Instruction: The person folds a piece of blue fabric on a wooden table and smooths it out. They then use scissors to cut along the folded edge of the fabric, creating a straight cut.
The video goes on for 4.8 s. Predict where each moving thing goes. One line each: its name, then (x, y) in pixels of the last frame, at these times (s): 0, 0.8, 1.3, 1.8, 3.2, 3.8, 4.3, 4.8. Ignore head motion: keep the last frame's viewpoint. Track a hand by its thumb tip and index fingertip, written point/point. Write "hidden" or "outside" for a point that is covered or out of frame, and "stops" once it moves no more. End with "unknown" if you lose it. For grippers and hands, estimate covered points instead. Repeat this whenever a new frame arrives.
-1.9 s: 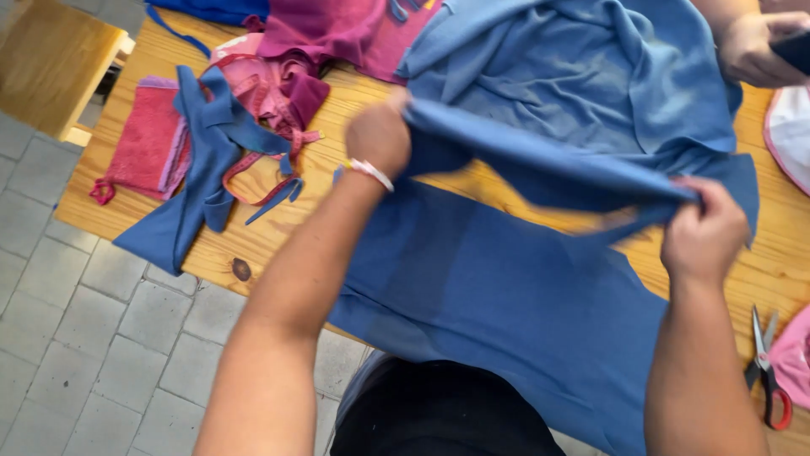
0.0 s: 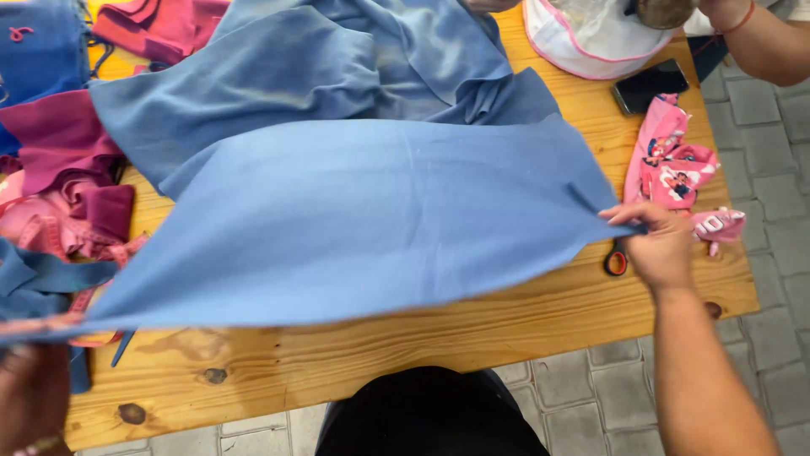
blue fleece trouser-leg piece: (373, 222) (370, 276) (371, 264) (369, 288) (347, 175) (385, 289) (374, 294) (370, 290)
left hand: (56, 348)/(64, 336) (121, 333)/(134, 317) (163, 266)/(159, 261) (154, 388)/(182, 386) (9, 246)/outside (190, 370)/(180, 370) (188, 299)/(185, 326) (189, 317)/(171, 298)
right hand: (621, 239)/(612, 222) (570, 244)/(569, 236) (556, 241)/(561, 232) (585, 292)/(566, 289) (675, 179)/(699, 156) (592, 313)/(606, 293) (500, 252)/(506, 242) (490, 257)/(493, 248)

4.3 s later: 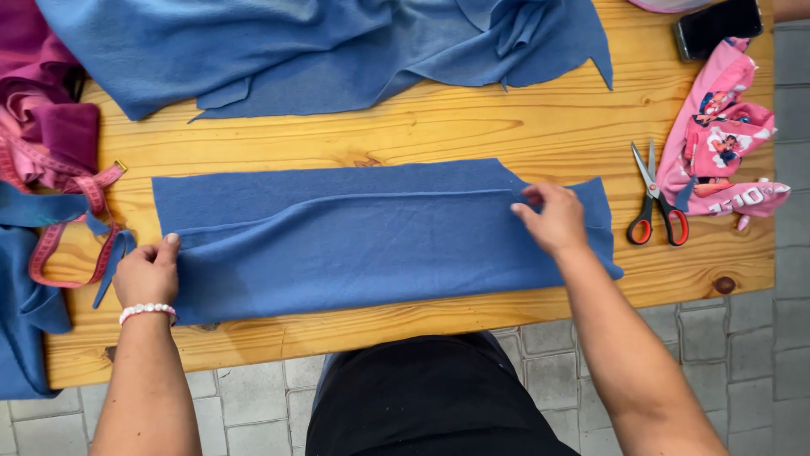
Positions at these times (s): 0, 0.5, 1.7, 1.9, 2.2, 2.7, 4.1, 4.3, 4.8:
blue fleece trouser-leg piece: (380, 243) (377, 240) (353, 231) (359, 234) (386, 229) (388, 217) (350, 224) (354, 225) (358, 228)
left hand: (174, 235)/(172, 263) (175, 255)/(153, 233) (132, 201)/(132, 205) (156, 194)/(152, 197) (172, 197)/(159, 189) (178, 197)/(172, 196) (484, 186)/(483, 180) (477, 183)/(477, 180) (475, 168)/(473, 162)
right hand: (518, 206)/(526, 195) (507, 210)/(511, 201) (505, 167)/(511, 164) (499, 167)/(504, 166) (504, 167)/(509, 163) (519, 167)/(521, 158) (499, 192)/(501, 174) (538, 225)/(537, 216) (578, 205)/(587, 200)

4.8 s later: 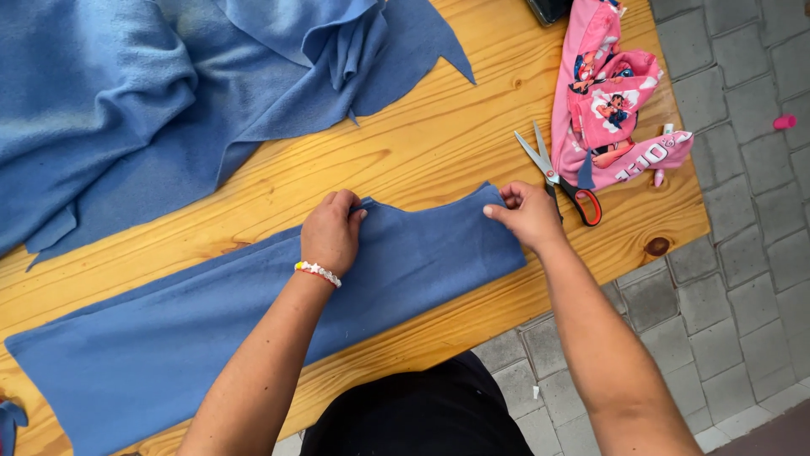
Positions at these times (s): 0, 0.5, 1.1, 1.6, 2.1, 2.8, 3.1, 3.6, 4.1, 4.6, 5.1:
blue fleece trouser-leg piece: (253, 317) (255, 315) (253, 313) (254, 317) (254, 316) (250, 313) (255, 314) (250, 314) (260, 310) (263, 314) (294, 302)
left hand: (362, 212)/(356, 206) (360, 213)/(354, 208) (363, 209)/(358, 205) (365, 210)/(359, 205) (369, 212)/(366, 207) (369, 204)/(363, 200) (367, 205)/(362, 201) (367, 204)/(360, 198) (372, 205)/(358, 193) (383, 210)/(369, 203) (249, 253)/(241, 240)
right hand: (486, 210)/(495, 201) (490, 197)/(493, 190) (492, 198)/(497, 190) (494, 197)/(500, 192) (499, 196)/(502, 191) (498, 193)/(500, 190) (493, 189)/(498, 184) (436, 268)/(470, 215) (435, 236)/(439, 215) (382, 214)/(381, 202) (393, 208)/(391, 198)

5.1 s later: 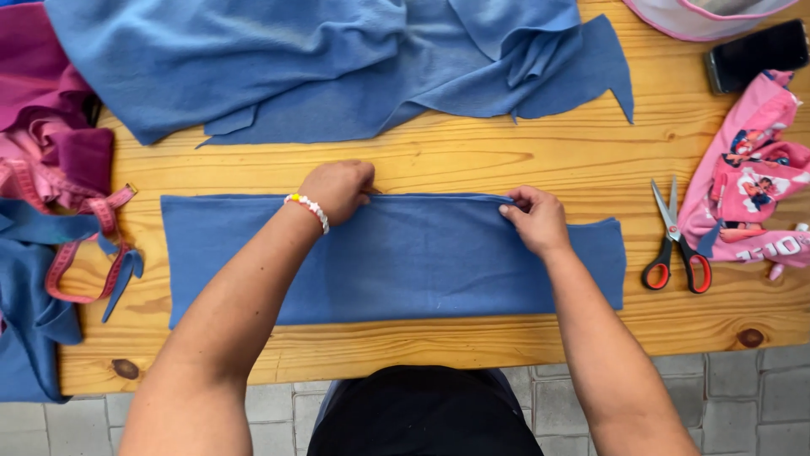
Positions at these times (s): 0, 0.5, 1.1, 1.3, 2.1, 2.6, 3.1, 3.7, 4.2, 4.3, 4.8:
blue fleece trouser-leg piece: (386, 260) (355, 256) (360, 257) (362, 257) (392, 256) (394, 250) (386, 250) (388, 252) (347, 185) (372, 209) (367, 254)
left hand: (367, 202)/(366, 187) (454, 211)/(450, 198) (475, 203)/(471, 196) (475, 204)/(469, 195) (345, 207)/(354, 197) (241, 208)/(237, 197) (180, 195)/(177, 188) (185, 206)/(185, 193) (70, 264)/(80, 260) (122, 287)/(130, 277) (213, 311)/(226, 288)
right hand: (503, 208)/(505, 198) (503, 210)/(506, 198) (497, 208)/(502, 198) (502, 203)/(503, 195) (505, 200)/(508, 193) (514, 195)/(516, 190) (519, 190)/(522, 185) (521, 213)/(525, 207) (605, 232)/(600, 221) (561, 262)/(555, 246) (447, 299)/(453, 272)

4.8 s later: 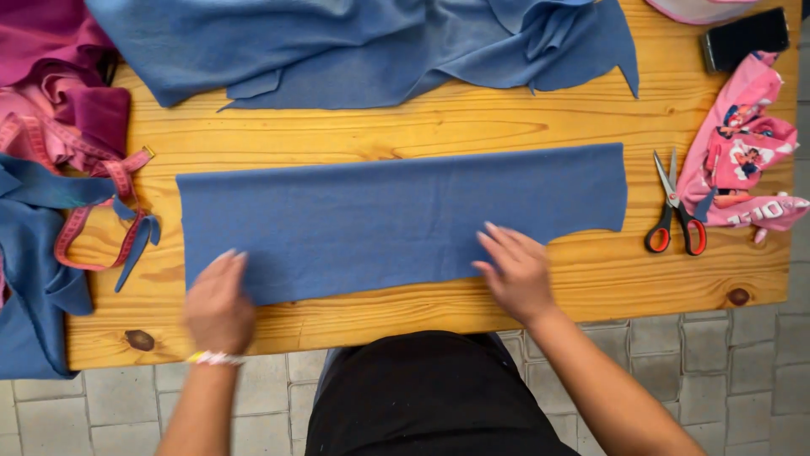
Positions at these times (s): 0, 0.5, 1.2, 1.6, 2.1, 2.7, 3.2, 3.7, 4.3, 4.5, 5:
blue fleece trouser-leg piece: (392, 222) (378, 224) (399, 226) (408, 204) (364, 185) (388, 200) (377, 201) (364, 203) (357, 205) (368, 204) (374, 205)
left hand: (236, 280)/(249, 256) (362, 259)/(330, 203) (249, 196)/(246, 175) (207, 190)/(201, 179) (156, 232)/(158, 226) (376, 232)/(364, 173) (310, 211)/(255, 169) (177, 215)/(156, 219) (360, 239)/(365, 204) (479, 300)/(512, 260) (540, 327)/(589, 274)
right hand: (470, 264)/(476, 238) (520, 201)/(562, 153) (593, 169)/(585, 153) (635, 164)/(630, 153) (599, 257)/(584, 255) (442, 252)/(445, 188) (478, 250)/(511, 192) (585, 246)/(601, 247) (586, 213)/(598, 204) (588, 212)/(595, 206) (595, 208)/(600, 200)

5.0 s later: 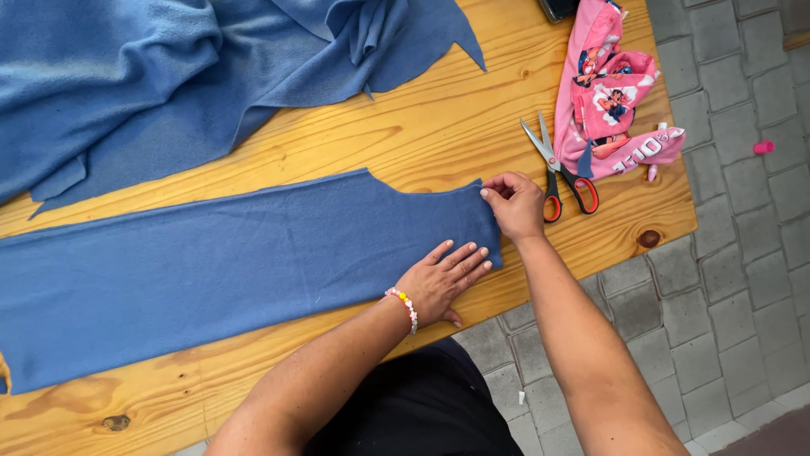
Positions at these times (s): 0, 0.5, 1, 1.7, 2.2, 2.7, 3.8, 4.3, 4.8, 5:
blue fleece trouser-leg piece: (247, 260) (254, 255) (243, 262) (255, 253) (273, 224) (271, 241) (258, 259) (370, 215) stops
scissors with red and black handles: (554, 165) (554, 165) (554, 165) (554, 165) hidden hidden (557, 158) (563, 210) (577, 193) (574, 180)
left hand: (459, 330)/(490, 264) (462, 335)/(497, 272) (431, 251)/(429, 177) (319, 254)/(261, 208) (106, 296)/(28, 297) (67, 330)/(41, 349) (540, 285)/(522, 225) (519, 278)/(498, 253) (474, 255)/(457, 256) (458, 255)/(444, 259)
right hand: (484, 191)/(485, 183) (480, 179)/(486, 169) (462, 229)/(464, 200) (405, 257)/(397, 198) (397, 249)/(394, 188) (425, 237)/(437, 186) (554, 199)/(580, 170) (589, 242)/(597, 207) (630, 201)/(618, 189) (623, 183)/(612, 172)

